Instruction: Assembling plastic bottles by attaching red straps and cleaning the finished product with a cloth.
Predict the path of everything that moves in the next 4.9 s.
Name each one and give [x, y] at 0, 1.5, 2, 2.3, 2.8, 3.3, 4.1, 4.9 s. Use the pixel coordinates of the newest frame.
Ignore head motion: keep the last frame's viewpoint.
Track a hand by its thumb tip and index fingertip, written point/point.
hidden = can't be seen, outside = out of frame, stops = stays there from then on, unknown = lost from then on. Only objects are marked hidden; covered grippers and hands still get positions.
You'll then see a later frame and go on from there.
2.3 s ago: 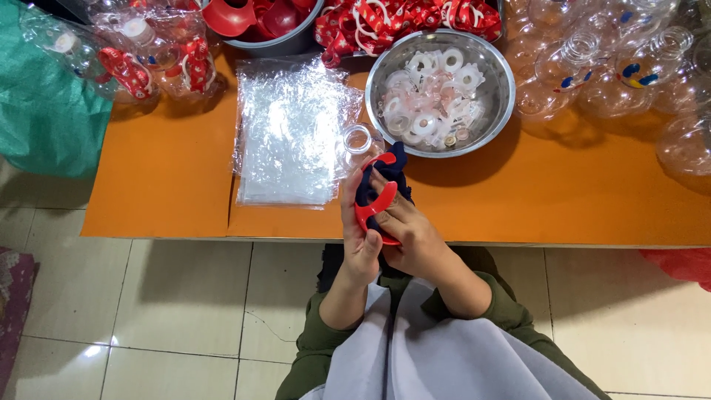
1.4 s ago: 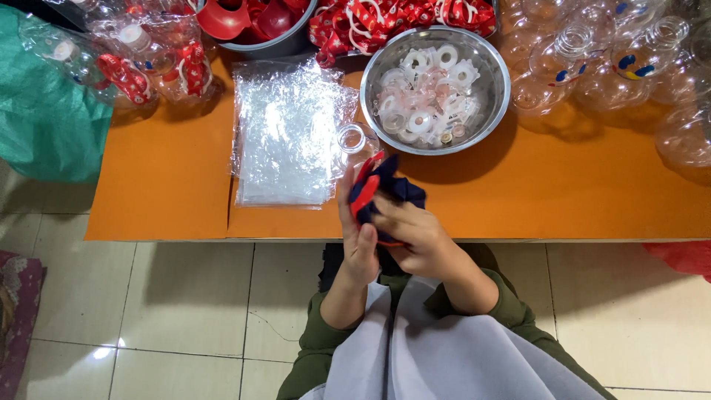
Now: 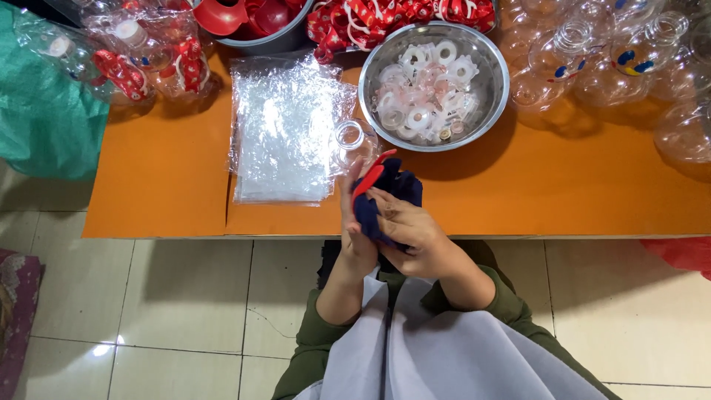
red plastic strap holder: [368, 183] [364, 194] [360, 198] [381, 210] [371, 201] [399, 221] [375, 199] [392, 209]
navy blue cloth: [390, 198] [417, 215] [407, 196] [441, 198] [411, 212] [437, 192] [417, 187] [434, 195]
left hand: [345, 233]/[355, 159] [378, 223]/[297, 180] [389, 217]/[347, 185] [401, 230]/[370, 196] [400, 222]/[370, 187] [400, 226]/[405, 218] [365, 218]/[369, 204] [341, 240]/[341, 182]
right hand: [370, 236]/[357, 221] [412, 230]/[418, 208] [399, 212]/[401, 173] [441, 189]/[422, 184] [401, 227]/[396, 195] [421, 166]/[421, 190] [422, 190]/[420, 143] [417, 177]/[427, 195]

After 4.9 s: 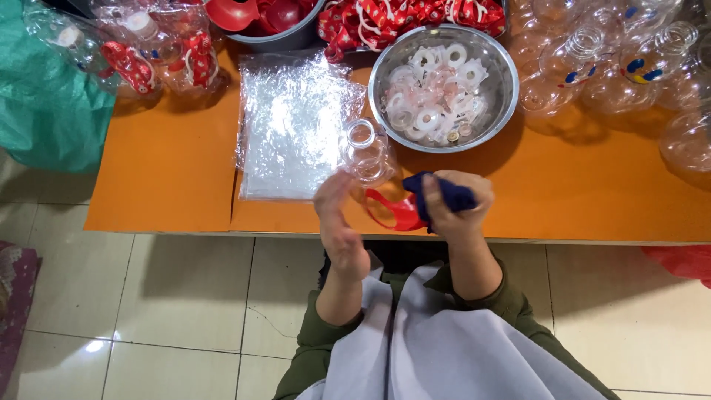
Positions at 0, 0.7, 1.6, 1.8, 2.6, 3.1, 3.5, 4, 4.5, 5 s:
red plastic strap holder: [398, 210] [387, 224] [388, 200] [375, 201] [337, 212] [400, 247] [427, 202] [440, 183] [384, 210] [371, 213]
navy blue cloth: [440, 197] [406, 202] [434, 202] [438, 200] [443, 173] stops
left hand: [349, 239]/[349, 181] [372, 206]/[378, 238] [345, 202]/[383, 211] [316, 200]/[349, 198] [284, 203]/[310, 227] [392, 217]/[376, 241] [372, 164]/[335, 121] [386, 166]/[331, 128] [358, 204]/[354, 181] [354, 194]/[358, 199]
right hand: [424, 179]/[433, 196] [390, 196]/[390, 178] [437, 208]/[433, 171] [455, 212]/[449, 186] [428, 193]/[426, 170] [398, 253]/[395, 238] [431, 220]/[437, 206] [455, 192]/[463, 181] [399, 220]/[396, 205] [383, 198]/[382, 203]

